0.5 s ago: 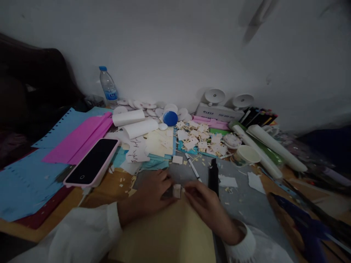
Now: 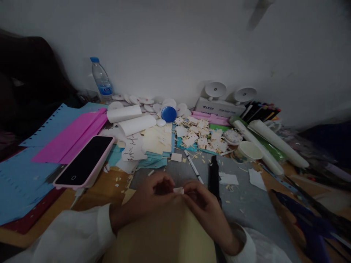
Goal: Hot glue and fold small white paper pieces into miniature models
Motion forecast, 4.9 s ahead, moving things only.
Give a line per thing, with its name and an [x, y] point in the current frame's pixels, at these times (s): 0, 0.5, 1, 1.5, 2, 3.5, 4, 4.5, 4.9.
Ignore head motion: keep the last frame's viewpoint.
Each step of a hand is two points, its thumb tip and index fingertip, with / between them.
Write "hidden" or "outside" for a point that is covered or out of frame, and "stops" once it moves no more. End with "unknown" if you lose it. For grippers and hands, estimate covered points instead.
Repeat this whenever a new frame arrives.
blue hot glue gun: [303, 219] [303, 219] [303, 219] [303, 219] [303, 219] [303, 219] [311, 212] [325, 200] [233, 188]
tiny white paper strip: hidden [184, 193] [182, 192] [181, 193] [182, 191] [173, 221] [163, 200] [169, 175] [168, 178]
left hand: [179, 194]/[173, 188] [178, 206]/[179, 189] [175, 199]/[175, 184] [172, 196]/[176, 197] [156, 172]/[158, 178] [175, 218]/[173, 224] [164, 198]/[162, 203] [170, 174]/[168, 177] [169, 177]/[170, 178]

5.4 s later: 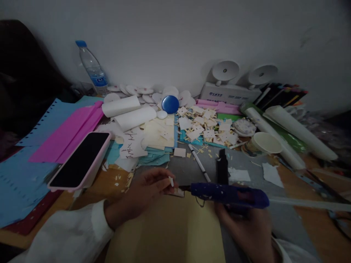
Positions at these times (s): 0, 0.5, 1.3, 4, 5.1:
blue hot glue gun: [233, 196] [232, 197] [231, 200] [340, 227] [340, 227]
tiny white paper strip: [172, 182] [173, 187] [174, 190] [166, 179] [176, 186]
left hand: [173, 180]/[173, 180] [175, 185]/[171, 184] [176, 189]/[171, 186] [166, 181]/[165, 174] [173, 187]/[174, 184]
right hand: [219, 196]/[224, 196] [221, 198]/[223, 196] [219, 199]/[222, 196] outside/[247, 244] [188, 194]/[183, 188]

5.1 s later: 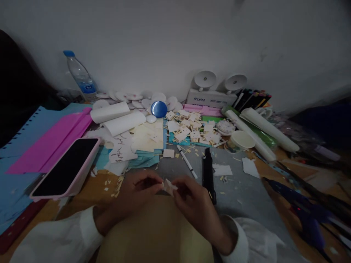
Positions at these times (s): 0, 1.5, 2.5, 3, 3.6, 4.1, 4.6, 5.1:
blue hot glue gun: [303, 207] [303, 207] [303, 207] [297, 190] [290, 171] [213, 183] stops
tiny white paper strip: hidden [141, 173] [145, 185] [160, 200] [161, 179] [166, 184] stops
left hand: [162, 186]/[162, 183] [164, 188]/[165, 188] [148, 184]/[147, 184] [162, 202]/[160, 201] [163, 180]/[161, 178] [167, 182]/[165, 181] stops
right hand: [176, 192]/[172, 187] [174, 187]/[171, 185] [254, 245]/[245, 229] unknown

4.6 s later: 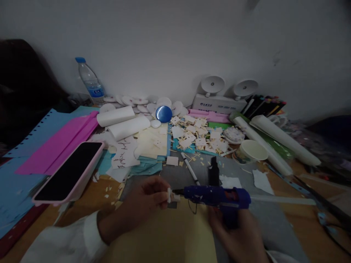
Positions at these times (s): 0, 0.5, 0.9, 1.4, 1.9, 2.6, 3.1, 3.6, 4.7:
blue hot glue gun: [220, 198] [220, 199] [221, 200] [220, 203] [219, 203] [283, 200] [304, 217] [339, 246] [339, 246]
left hand: [170, 194]/[167, 192] [170, 195]/[168, 191] [170, 194]/[168, 191] [170, 193]/[168, 190] [169, 193]/[168, 189] [168, 194]/[167, 187] [169, 196]/[166, 186] [173, 198]/[170, 193] [170, 203]/[173, 194]
right hand: [212, 206]/[217, 207] [211, 206]/[214, 206] [214, 207]/[219, 215] [216, 209]/[219, 214] [215, 209]/[218, 214] [271, 215]/[268, 204] unknown

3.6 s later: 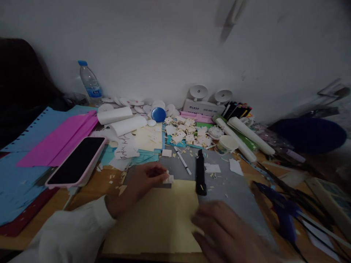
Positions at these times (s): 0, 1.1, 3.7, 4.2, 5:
small white paper rectangle (model base): [169, 179] [169, 177] [173, 181] [173, 181] [182, 181]
black utility knife: [200, 173] [200, 173] [206, 173] [207, 167] [207, 167]
left hand: [169, 175]/[167, 173] [166, 183]/[168, 177] unknown
right hand: [199, 233]/[190, 225] [178, 178]/[176, 178] [203, 173]/[203, 184] [196, 182]/[189, 182] [183, 187]/[185, 182]

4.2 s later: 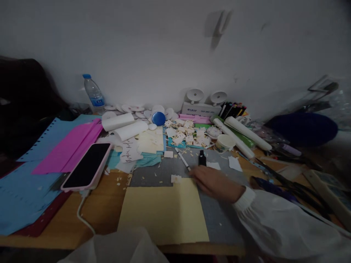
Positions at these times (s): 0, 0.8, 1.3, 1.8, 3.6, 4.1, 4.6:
small white paper rectangle (model base): [176, 179] [185, 180] [175, 182] stops
blue hot glue gun: [274, 190] [274, 190] [274, 190] [274, 190] hidden [208, 166] [206, 167]
small white paper square: [168, 154] [168, 154] [171, 152] [168, 169] [168, 167] [169, 168] [169, 170]
right hand: [198, 180]/[191, 179] [186, 185]/[187, 181] [180, 188]/[176, 182] [190, 176]/[194, 184] unknown

